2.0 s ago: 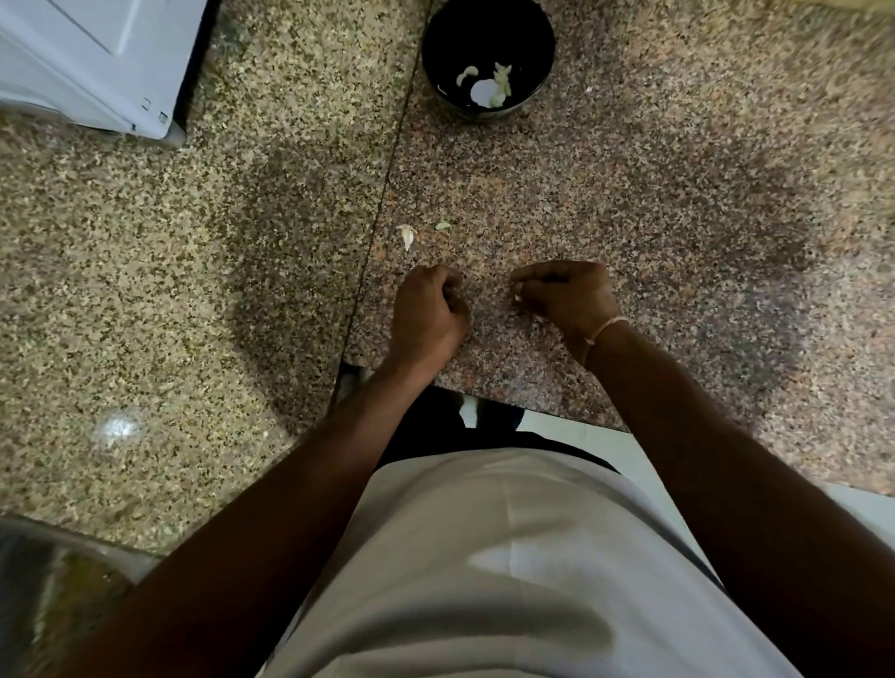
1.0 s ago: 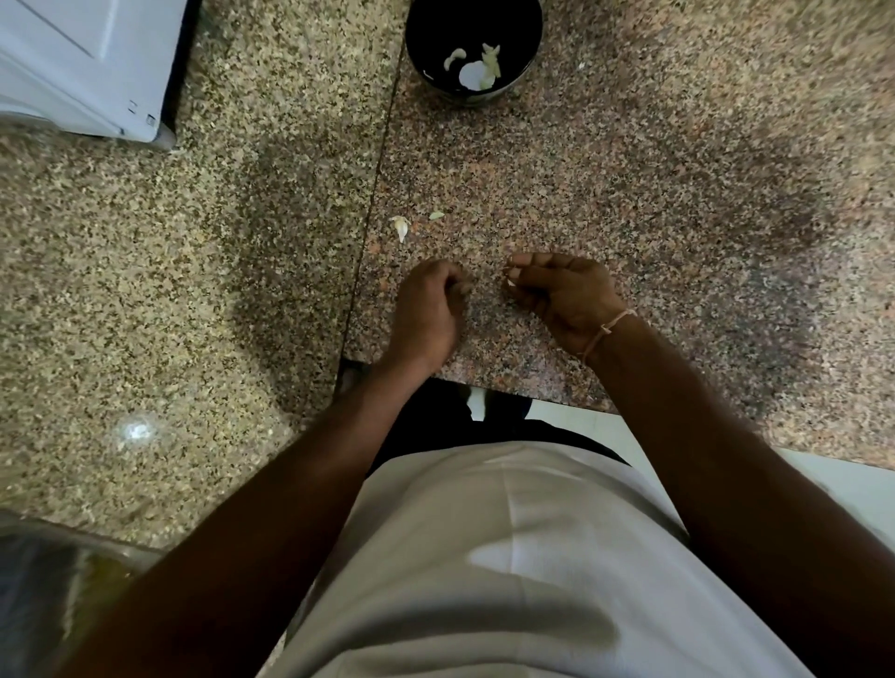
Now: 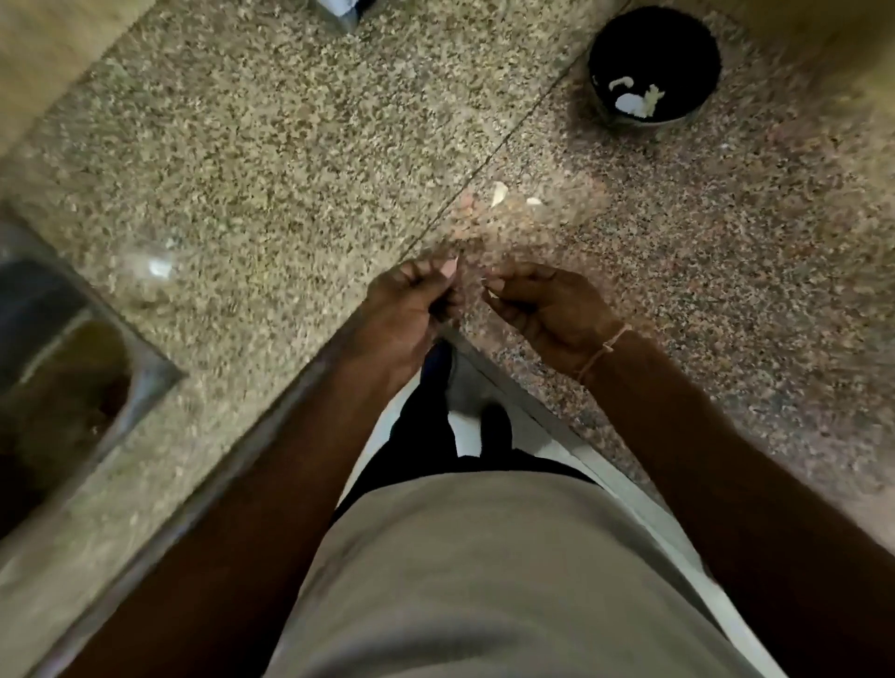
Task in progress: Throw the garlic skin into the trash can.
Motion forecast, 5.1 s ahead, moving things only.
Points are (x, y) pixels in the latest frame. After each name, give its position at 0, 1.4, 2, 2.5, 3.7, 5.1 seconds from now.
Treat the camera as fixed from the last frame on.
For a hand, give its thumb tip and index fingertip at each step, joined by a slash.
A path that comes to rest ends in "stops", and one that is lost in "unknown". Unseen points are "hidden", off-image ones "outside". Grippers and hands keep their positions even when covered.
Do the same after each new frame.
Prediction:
garlic skin scraps: (485, 282) outside (261, 581) hidden hidden hidden
left hand: (449, 278)/(449, 287) outside (261, 599)/(262, 595) (269, 592)/(261, 585) (252, 592)/(244, 585) (247, 597)/(242, 593)
right hand: (493, 293)/(491, 280) outside (269, 574)/(263, 571) (266, 574)/(261, 572) (252, 581)/(241, 584) (244, 582)/(240, 582)

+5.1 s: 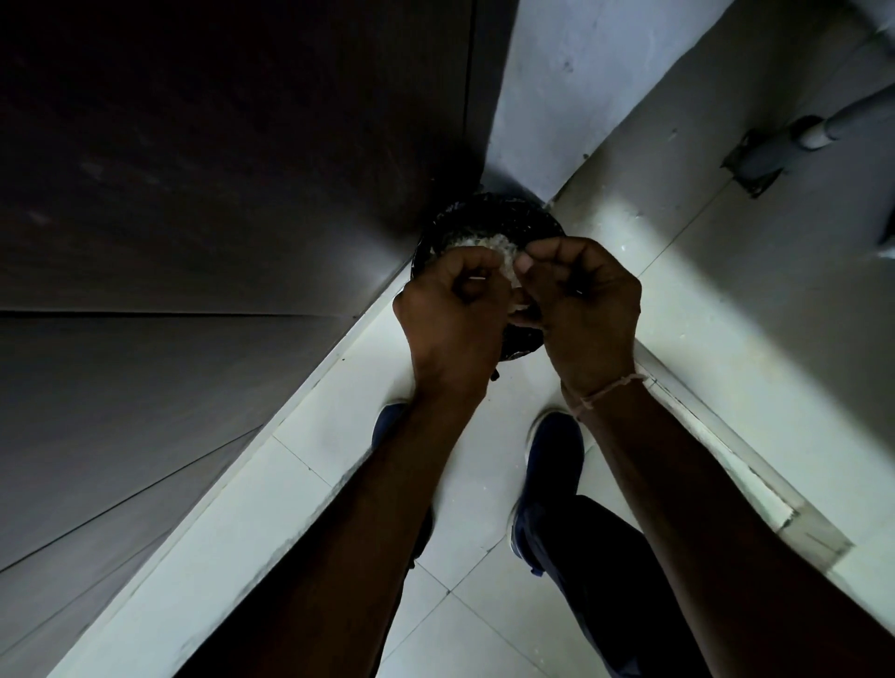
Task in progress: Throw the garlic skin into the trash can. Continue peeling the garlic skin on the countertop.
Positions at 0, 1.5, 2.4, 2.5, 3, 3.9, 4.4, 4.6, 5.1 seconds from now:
left hand: (485, 276)/(496, 261) (499, 259)/(509, 239) unknown
right hand: (528, 269)/(528, 259) (555, 236)/(546, 212) unknown

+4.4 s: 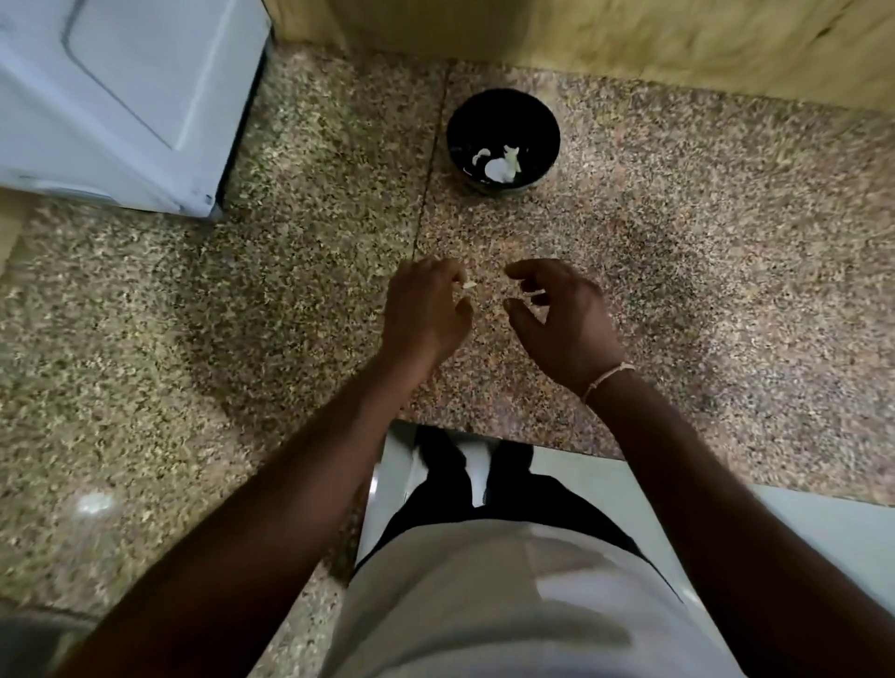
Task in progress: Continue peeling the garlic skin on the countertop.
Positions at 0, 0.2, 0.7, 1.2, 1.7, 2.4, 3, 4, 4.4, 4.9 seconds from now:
small peeled garlic clove: (468, 284) (468, 284) (471, 283) (501, 181) (487, 179) (487, 179) hidden hidden hidden hidden
unpeeled garlic clove: hidden hidden hidden hidden hidden (455, 283) (581, 59) outside outside outside
left hand: (468, 295)/(463, 278) (465, 289)/(462, 276) (465, 278)/(465, 282) (498, 178)/(494, 173) (460, 231)/(459, 219) (443, 305)/(449, 285) (581, 65)/(580, 60) outside outside outside
right hand: (513, 302)/(510, 270) (511, 293)/(508, 269) (513, 275)/(509, 256) (530, 201)/(529, 177) (501, 222)/(499, 204) (456, 284)/(462, 274) (603, 79)/(606, 59) outside outside outside

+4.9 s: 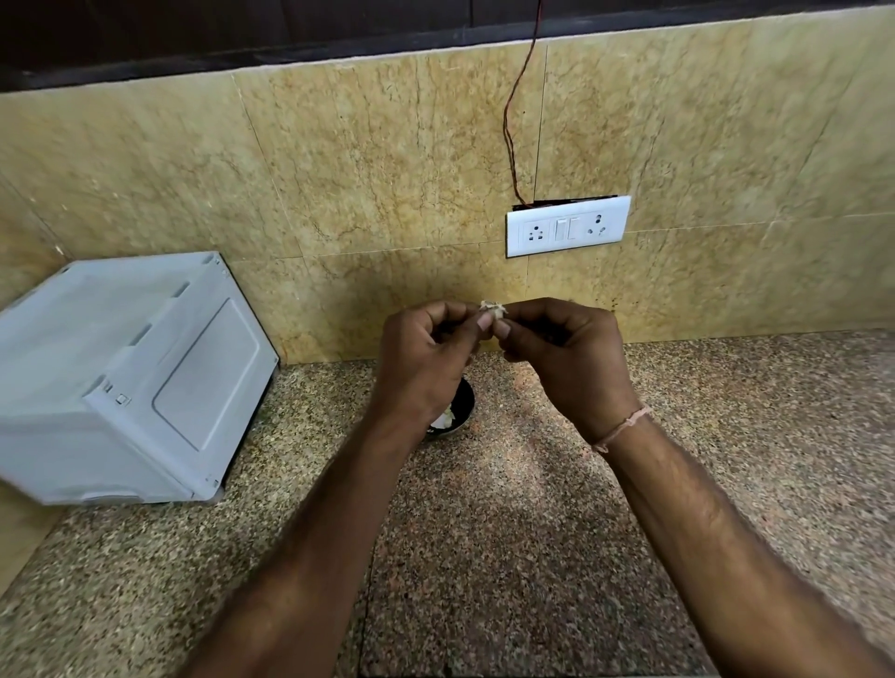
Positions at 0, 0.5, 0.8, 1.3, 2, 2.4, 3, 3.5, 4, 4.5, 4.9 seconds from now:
unpeeled garlic clove: (491, 309) (507, 312) (503, 317) (441, 415) (369, 560) (391, 556) (422, 549) (448, 541) (452, 527) stops
papery garlic husk piece: hidden hidden hidden (454, 405) (406, 535) (404, 540) (401, 533) stops
left hand: (489, 314)/(492, 314) (505, 317)/(511, 323) (493, 327)/(497, 326) (432, 419)/(438, 425) (370, 567)/(371, 577) (374, 568)/(379, 574) (426, 552)/(430, 560) (446, 548)/(449, 554) (448, 538)/(452, 543) (447, 541)/(446, 548) (448, 538)/(446, 549)
right hand: (503, 327)/(504, 316) (514, 329)/(518, 325) (515, 336)/(510, 330) (461, 418)/(460, 417) (406, 534)/(407, 535) (407, 528)/(415, 533) (433, 548)/(429, 543) (460, 547)/(454, 537) (464, 525)/(459, 521) stops

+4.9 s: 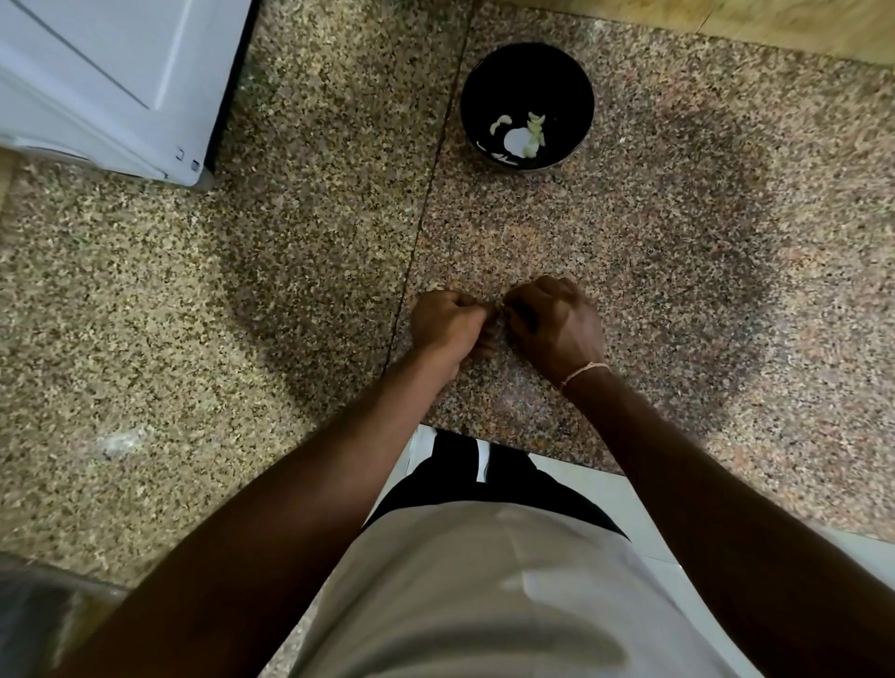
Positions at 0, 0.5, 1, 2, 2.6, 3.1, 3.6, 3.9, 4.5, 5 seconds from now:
unpeeled garlic clove: (499, 306) (498, 303) (495, 301) (496, 300) (516, 299) (518, 298) (529, 295) (527, 299) (522, 300) (518, 293)
left hand: (493, 310)/(488, 320) (492, 307)/(489, 318) (489, 307)/(489, 318) (490, 302)/(489, 314) (506, 295)/(511, 301) (511, 299)/(516, 306) (494, 304)/(496, 311) (497, 307)/(494, 307) (511, 305)/(512, 305) (514, 300)/(510, 301)
right hand: (517, 303)/(516, 304) (516, 302)/(511, 299) (517, 303)/(511, 300) (509, 304)/(511, 299) (530, 298)/(525, 293) (532, 301)/(526, 292) (542, 300)/(530, 294) (538, 303)/(529, 297) (533, 299)/(527, 311) (528, 293)/(526, 291)

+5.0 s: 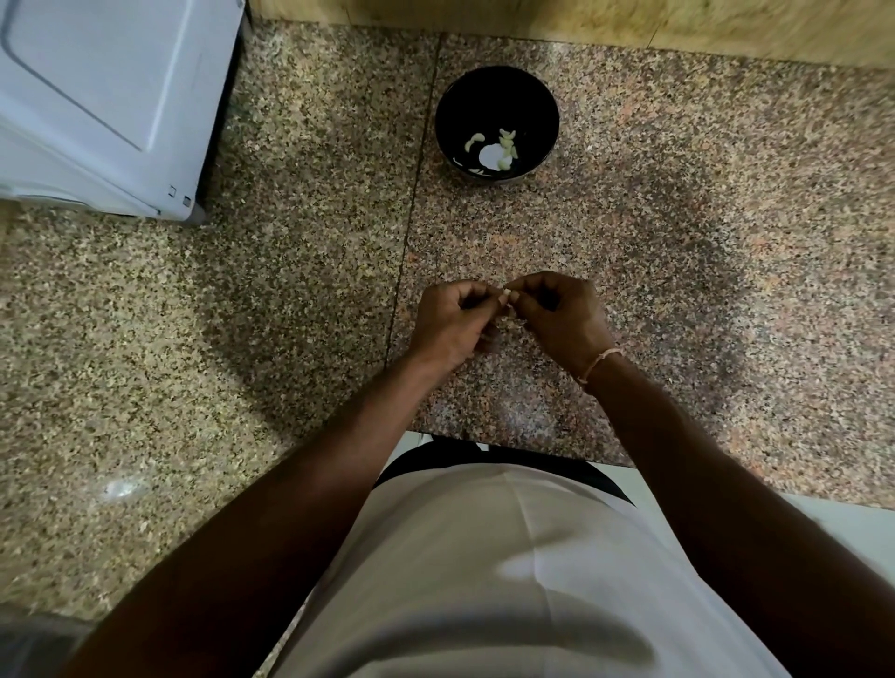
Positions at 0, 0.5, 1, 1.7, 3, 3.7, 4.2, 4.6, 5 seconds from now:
right hand: (514, 294)/(512, 292) (518, 290)/(519, 301) (520, 292)/(520, 298) (522, 300)/(522, 302) (522, 290)/(524, 299) (534, 292)/(531, 305) (509, 302)/(507, 298) (510, 294)/(510, 302) (514, 287)/(513, 298)

